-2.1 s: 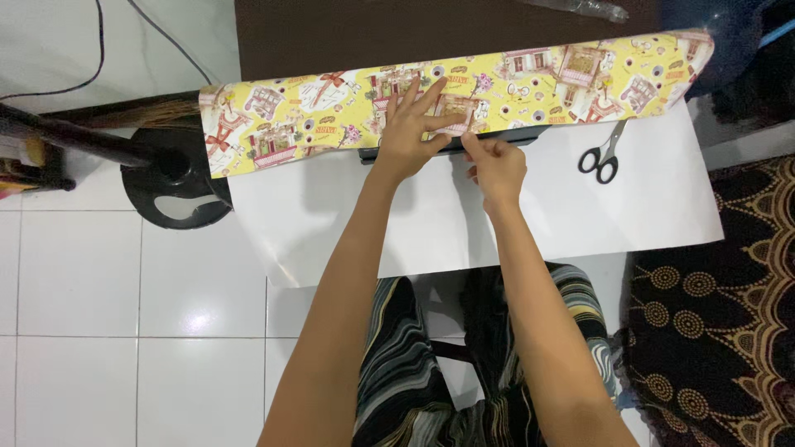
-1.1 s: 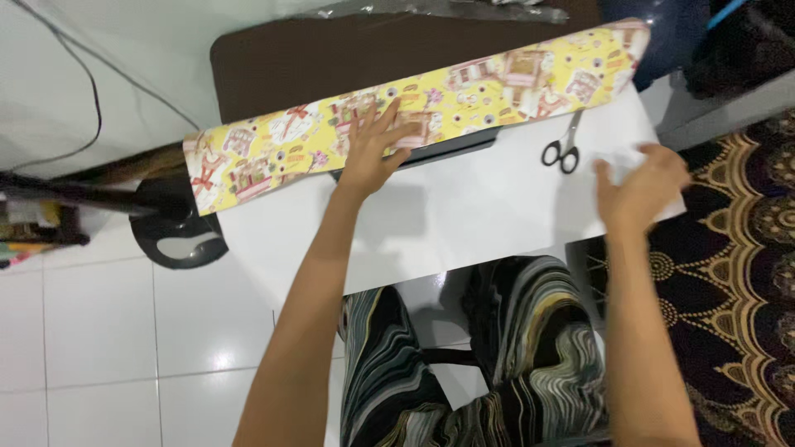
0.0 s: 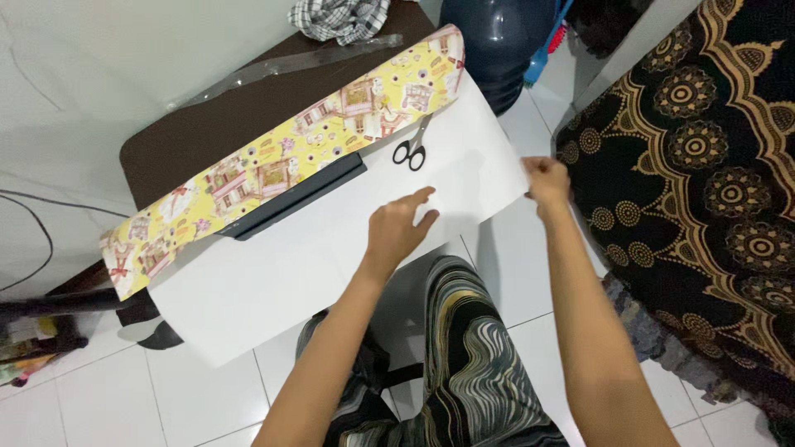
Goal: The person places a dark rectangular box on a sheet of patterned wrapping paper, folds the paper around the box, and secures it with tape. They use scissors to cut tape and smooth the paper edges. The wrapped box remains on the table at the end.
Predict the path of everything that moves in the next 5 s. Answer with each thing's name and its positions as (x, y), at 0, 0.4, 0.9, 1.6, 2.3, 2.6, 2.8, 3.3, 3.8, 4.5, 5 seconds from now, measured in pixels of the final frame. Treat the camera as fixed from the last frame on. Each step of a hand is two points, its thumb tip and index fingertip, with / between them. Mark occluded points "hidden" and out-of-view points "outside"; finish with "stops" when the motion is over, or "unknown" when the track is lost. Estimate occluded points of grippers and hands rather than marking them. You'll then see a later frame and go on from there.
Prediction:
piece of clear tape: hidden hidden (525, 153) (337, 153) (345, 155) (344, 153) (344, 152) (349, 154) (353, 153) (353, 151) (418, 179)
left hand: (434, 209)/(431, 188) (417, 213)/(418, 189) (333, 189)/(332, 170) (330, 172)/(317, 127) (338, 171)/(333, 132) (338, 170)/(333, 132) (339, 171)/(335, 133) (339, 171)/(334, 133) (339, 171)/(334, 132) (339, 172)/(334, 129) (287, 241)/(275, 201)
right hand: (520, 160)/(519, 161) (505, 160)/(505, 164) (534, 129)/(534, 129) (342, 154)/(344, 156) (346, 153)/(347, 157) (342, 152)/(347, 158) (340, 150)/(347, 159) (346, 154)/(356, 162) (346, 153)/(364, 152) (345, 153)/(367, 154) (414, 171)/(430, 165)

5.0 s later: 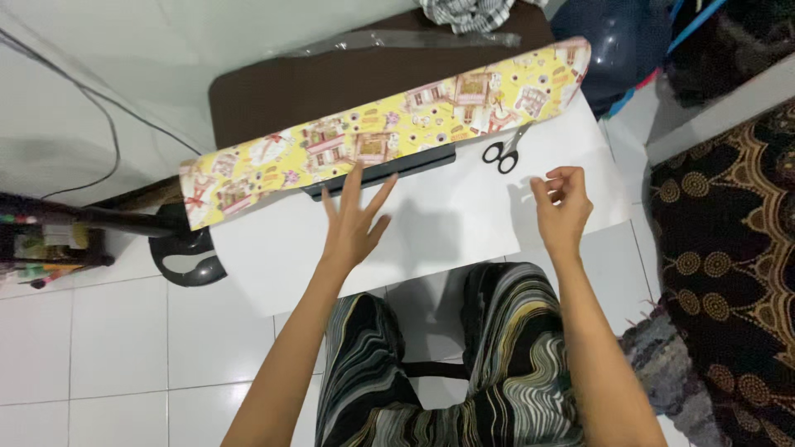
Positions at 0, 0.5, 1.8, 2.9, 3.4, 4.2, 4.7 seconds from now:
yellow patterned wrapping paper: (404, 186) (404, 186) (389, 198) (418, 393) stops
left hand: (388, 215)/(394, 173) (344, 255)/(339, 206) (464, 202)/(457, 151) unknown
right hand: (532, 178)/(551, 176) (612, 228)/(672, 241) (567, 157)/(569, 141) unknown

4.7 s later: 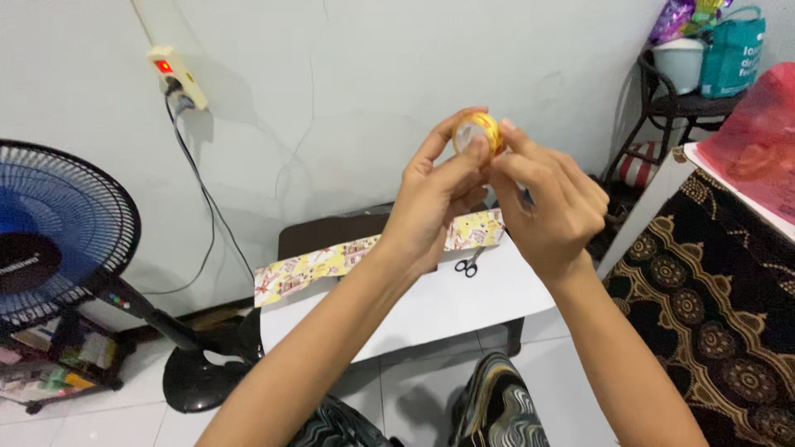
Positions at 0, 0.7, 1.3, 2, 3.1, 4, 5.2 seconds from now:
small roll of clear yellowish tape: (477, 137) (474, 169) (462, 179) (476, 192) (477, 210) (476, 223) (464, 217)
left hand: (476, 139)/(482, 121) (460, 158)/(481, 149) (451, 164)/(471, 179) (463, 183)/(475, 178) (465, 228)/(474, 185) (470, 238)/(467, 202) (455, 202)/(448, 179)
right hand: (490, 151)/(505, 149) (484, 179)/(489, 145) (460, 192)/(475, 168) (468, 215)/(474, 168) (489, 219)/(491, 190) (486, 214)/(490, 202) (455, 242)/(481, 209)

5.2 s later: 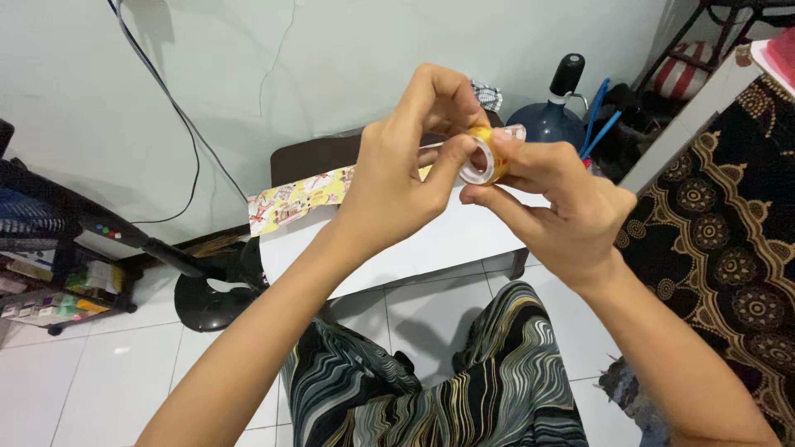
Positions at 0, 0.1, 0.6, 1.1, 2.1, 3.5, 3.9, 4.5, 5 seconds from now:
small roll of clear yellowish tape: (482, 156) (482, 152) (481, 157) (486, 163) (493, 162) (482, 199) (485, 204) (484, 176) (480, 193)
left hand: (471, 136)/(463, 103) (473, 132)/(463, 98) (471, 138)/(459, 98) (474, 143)/(461, 101) (482, 145)/(470, 103) (477, 179)/(467, 128) (479, 185)/(472, 139) (475, 158)/(468, 122) (473, 172)/(474, 129)
right hand: (468, 188)/(505, 144) (470, 184)/(514, 153) (476, 183)/(512, 139) (482, 188)/(512, 149) (489, 188)/(524, 144) (507, 190)/(512, 177) (513, 200)/(520, 197) (505, 180)/(507, 152) (505, 183)/(512, 172)

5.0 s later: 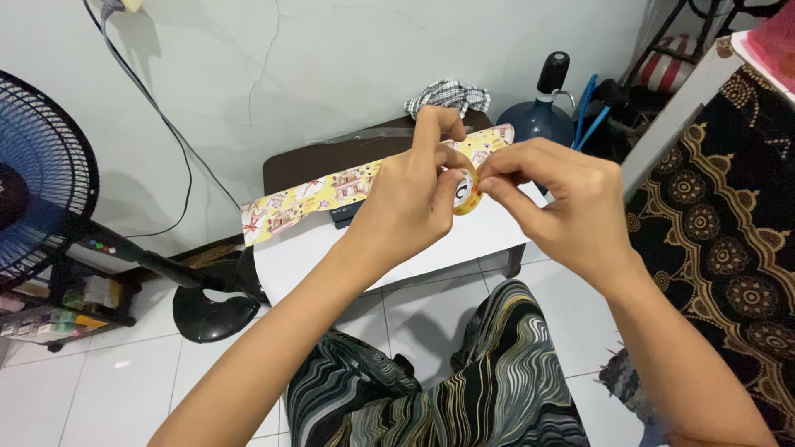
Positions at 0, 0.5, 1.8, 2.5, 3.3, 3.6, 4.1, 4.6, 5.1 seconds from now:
yellow patterned wrapping paper: (323, 223) (323, 223) (323, 223) (323, 223) (323, 223) (323, 223) (323, 223) (396, 181) (400, 186)
small roll of clear yellowish tape: (462, 190) (471, 197) (473, 220) (488, 224) (383, 135) (365, 144) (351, 143) stops
left hand: (455, 170)/(452, 128) (465, 177)/(455, 135) (456, 215)/(466, 193) (489, 239)/(489, 201) (389, 166)/(386, 153) (367, 172)/(361, 153) (358, 177)/(347, 160) (367, 231)/(350, 205) (366, 233)/(351, 208)
right hand: (485, 179)/(492, 168) (499, 184)/(501, 176) (490, 192)/(500, 174) (483, 213)/(486, 189) (446, 188)/(452, 164) (453, 182)/(459, 168) (475, 205)/(481, 192) (441, 230)/(444, 217) (468, 230)/(475, 223)

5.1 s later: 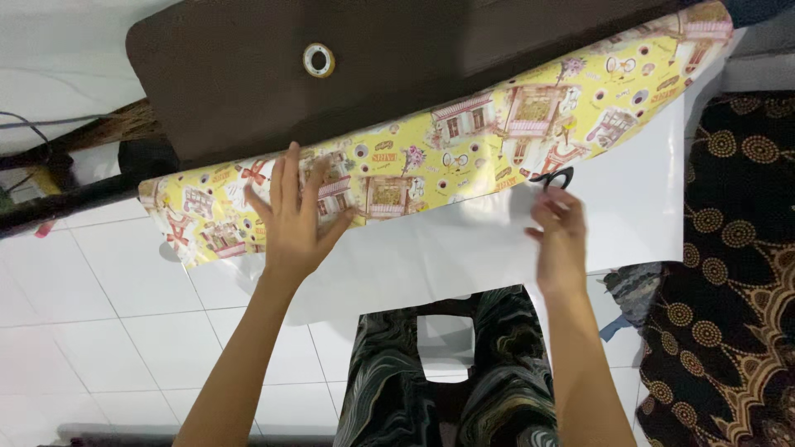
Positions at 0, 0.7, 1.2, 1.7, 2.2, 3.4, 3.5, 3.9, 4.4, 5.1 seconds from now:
yellow patterned wrapping paper: (435, 205) (424, 205) (429, 197) (417, 184) (425, 170) (414, 188) (407, 196) (406, 209) (402, 179) (390, 181)
dark rectangular box: (399, 186) (399, 186) (399, 186) (399, 186) (399, 186) (399, 186) (399, 186) (399, 186) (405, 223) hidden
black-handled scissors: (555, 179) (530, 187) (624, 200) (688, 216) (769, 249) (717, 223) (740, 200) (766, 213) outside (746, 31)
left hand: (353, 213)/(322, 164) (356, 197)/(325, 166) (349, 195)/(324, 164) (347, 176)/(324, 136) (316, 228)/(269, 193) (174, 264)/(149, 269) (154, 260)/(112, 267) (153, 283)/(106, 278) (127, 275)/(96, 269) (55, 316)/(56, 285)
right hand: (535, 212)/(548, 191) (538, 164)/(570, 160) (603, 210)/(627, 202) (639, 215)/(658, 222) (706, 222)/(718, 213) (658, 183)/(688, 189) (675, 162)/(716, 164) (693, 170)/(738, 176) (724, 142)/(775, 135) (692, 24)/(721, 10)

